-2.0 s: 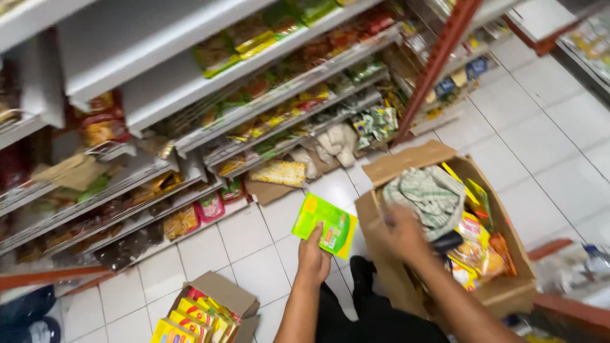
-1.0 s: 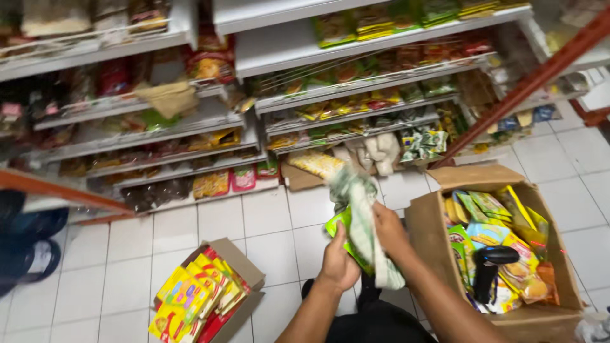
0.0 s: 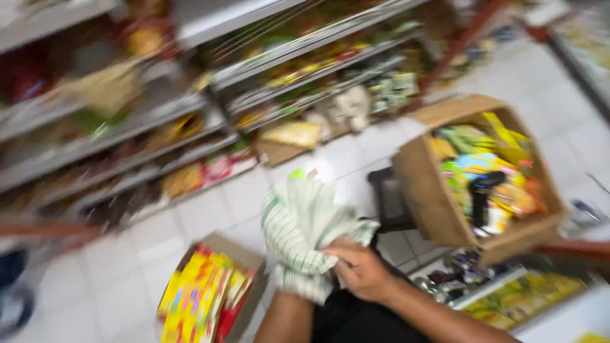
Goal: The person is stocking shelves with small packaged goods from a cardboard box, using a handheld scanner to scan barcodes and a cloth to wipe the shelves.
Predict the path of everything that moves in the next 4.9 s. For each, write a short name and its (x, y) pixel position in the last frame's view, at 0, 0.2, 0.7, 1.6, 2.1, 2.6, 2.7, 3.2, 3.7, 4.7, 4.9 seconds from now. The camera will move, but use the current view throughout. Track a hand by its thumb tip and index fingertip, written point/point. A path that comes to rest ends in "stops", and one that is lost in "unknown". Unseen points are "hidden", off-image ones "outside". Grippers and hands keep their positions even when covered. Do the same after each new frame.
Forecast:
green Sajiku seasoning packet: (297, 175) (304, 183) (358, 225) (432, 174) (407, 152) (409, 141) (409, 138) (403, 144) (356, 185) (336, 153) (335, 135)
white and green checked cloth: (307, 232) (341, 236) (504, 106) (487, 118) stops
black handheld barcode scanner: (483, 192) (483, 192) (483, 192) (507, 205) (519, 198) (493, 200) (494, 198) (470, 193) (479, 174) (489, 178) (489, 178)
left hand: (287, 203)/(317, 187) (298, 184)/(337, 181) (351, 190)/(385, 199) (426, 144)/(479, 148) (418, 131)/(421, 132) (414, 127)/(422, 124) (414, 125)/(423, 123) (401, 134)/(408, 132) (359, 162)/(375, 160) (338, 185)/(343, 181) (333, 163)/(339, 162)
right hand: (330, 261)/(318, 254) (390, 218)/(384, 207) (492, 144)/(502, 134) (499, 213)/(495, 214) (511, 214)/(511, 217) (494, 219)/(489, 207) (494, 220)/(487, 209) (476, 215)/(471, 202) (473, 183)/(485, 175) (367, 171)/(359, 164) (366, 151)/(358, 142)

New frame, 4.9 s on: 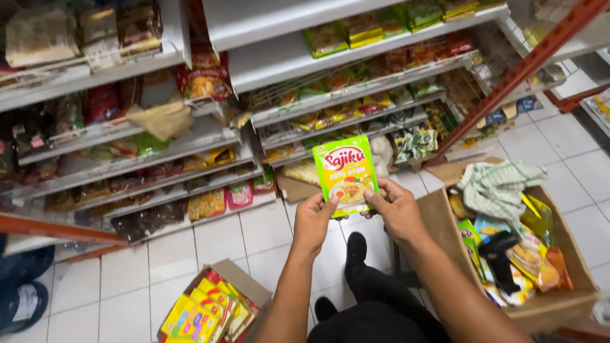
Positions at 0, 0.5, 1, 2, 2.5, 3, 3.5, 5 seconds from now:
green Sajiku seasoning packet: (346, 175) (327, 108) (315, 13) (322, 39) stops
white and green checked cloth: (499, 189) (499, 189) (499, 189) (499, 189) (499, 189) (499, 189) (499, 189) (470, 203)
left hand: (336, 197)/(342, 198) (326, 122)/(328, 115) (310, 24)/(294, 13) (315, 60)/(300, 46) (349, 240)/(341, 244) (433, 240)/(429, 237) (474, 236)/(471, 235) (437, 216)/(444, 213)
right hand: (368, 193)/(363, 184) (352, 119)/(352, 108) (334, 14)/(334, 8) (335, 77)/(337, 64) (483, 256)/(480, 256) (486, 265)/(505, 263) (514, 273)/(526, 270) (463, 226)/(468, 201)

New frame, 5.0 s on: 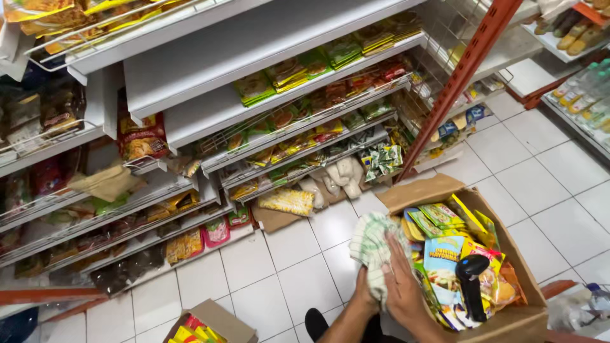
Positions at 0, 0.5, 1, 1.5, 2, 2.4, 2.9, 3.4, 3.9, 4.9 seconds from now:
green Sajiku seasoning packet: hidden (312, 273) (290, 279) (273, 242) (303, 260) (358, 257) (403, 241) (411, 234) (398, 236) (285, 240)
white and green checked cloth: (376, 248) (339, 250) (310, 251) (291, 259) (376, 287) (427, 223) (432, 219) stops
black handheld barcode scanner: (472, 280) (472, 280) (472, 280) (472, 280) (472, 280) (472, 280) (470, 272) (446, 295) (437, 280) (439, 280)
left hand: (374, 250)/(384, 245) (284, 270)/(306, 259) (269, 275)/(290, 263) (293, 238)/(309, 228) (299, 239)/(316, 243) (332, 231)/(366, 229) (391, 234)/(396, 228) (402, 232)/(408, 226) (387, 233)/(389, 229) (263, 230)/(282, 223)
right hand: (386, 265)/(390, 237) (355, 246)/(353, 230) (314, 250)/(313, 242) (284, 278)/(290, 251) (410, 268)/(418, 252) (438, 235)/(450, 225) (456, 287)/(480, 286) (442, 316)/(442, 300) (431, 305)/(433, 288) (308, 251)/(305, 245)

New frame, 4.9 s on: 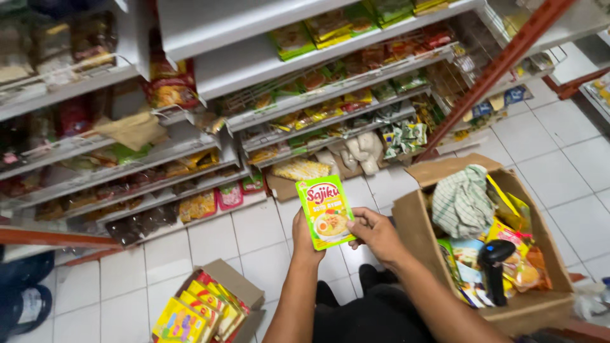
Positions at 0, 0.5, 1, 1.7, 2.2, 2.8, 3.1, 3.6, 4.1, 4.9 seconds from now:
green Sajiku seasoning packet: (325, 212) (316, 119) (285, 17) (290, 10) (288, 16) (294, 17) (293, 14) (294, 23) (281, 46) (281, 46)
left hand: (303, 199)/(322, 194) (313, 139)/(314, 133) (288, 95)/(291, 94) (263, 1)/(264, 7) (261, 6)/(267, 17) (299, 30)/(286, 9) (296, 25)/(286, 6) (296, 26)/(285, 9) (321, 139)/(317, 129) (333, 236)/(329, 235)
right hand: (350, 224)/(344, 218) (337, 129)/(338, 112) (294, 5)/outside (276, 34)/(277, 16) (278, 26)/(282, 21) outside outside outside (331, 130)/(332, 128) (495, 265)/(506, 271)

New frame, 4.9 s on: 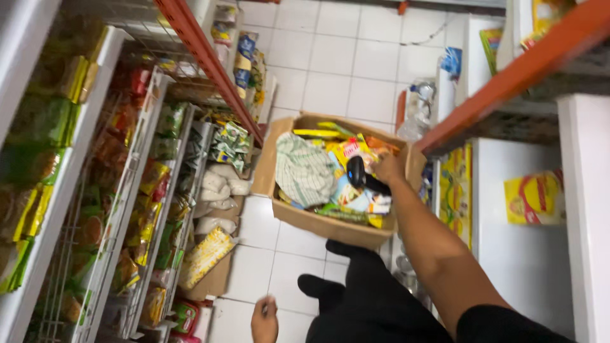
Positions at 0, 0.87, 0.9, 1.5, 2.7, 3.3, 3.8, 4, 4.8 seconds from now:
yellow Racik seasoning packet: hidden (295, 206) (292, 207) hidden (200, 286) (219, 257) (261, 221) (282, 223) (269, 226)
white and green checked cloth: (304, 171) (304, 171) (304, 171) (268, 248) (234, 313) (242, 280) (302, 238) (310, 208) (291, 163)
left hand: (272, 294)/(271, 293) (280, 206)/(277, 196) (274, 209)/(271, 200) (276, 242)/(265, 225) (193, 282)/(202, 251) (226, 241)/(235, 213) (256, 224)/(257, 218) (282, 226)/(287, 211) (243, 243)/(250, 219)
right hand: (370, 163)/(379, 156) (317, 191)/(313, 181) (312, 177)/(310, 168) (280, 261)/(263, 237) (254, 327)/(231, 306) (271, 305)/(250, 289) (301, 202)/(293, 197) (316, 180)/(308, 174) (309, 157)/(316, 144)

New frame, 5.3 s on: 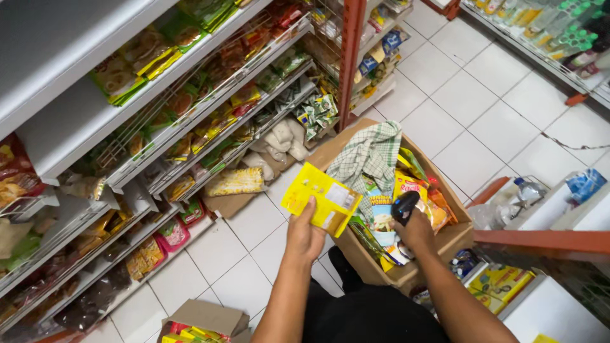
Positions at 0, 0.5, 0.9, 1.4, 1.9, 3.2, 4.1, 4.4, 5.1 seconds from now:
yellow Racik seasoning packet: (321, 199) (316, 206) (296, 217) (220, 254) (174, 226) (48, 82) (123, 32) (118, 34) (147, 43)
black handheld barcode scanner: (405, 208) (369, 244) (384, 215) (375, 214) (375, 214) hidden hidden hidden hidden
left hand: (308, 200)/(311, 186) (311, 205)/(314, 196) (282, 212)/(287, 204) (216, 227)/(226, 215) (141, 247)/(171, 229) (53, 106)/(36, 93) (87, 82)/(79, 73) (99, 49)/(91, 45) (127, 39)/(133, 53)
right hand: (392, 225)/(409, 212) (371, 264)/(372, 246) (383, 234)/(393, 218) (293, 232)/(292, 221) (196, 224)/(201, 223) (67, 81)/(66, 67) (128, 18)/(127, 11) (138, 23)/(150, 13) (151, 30)/(152, 19)

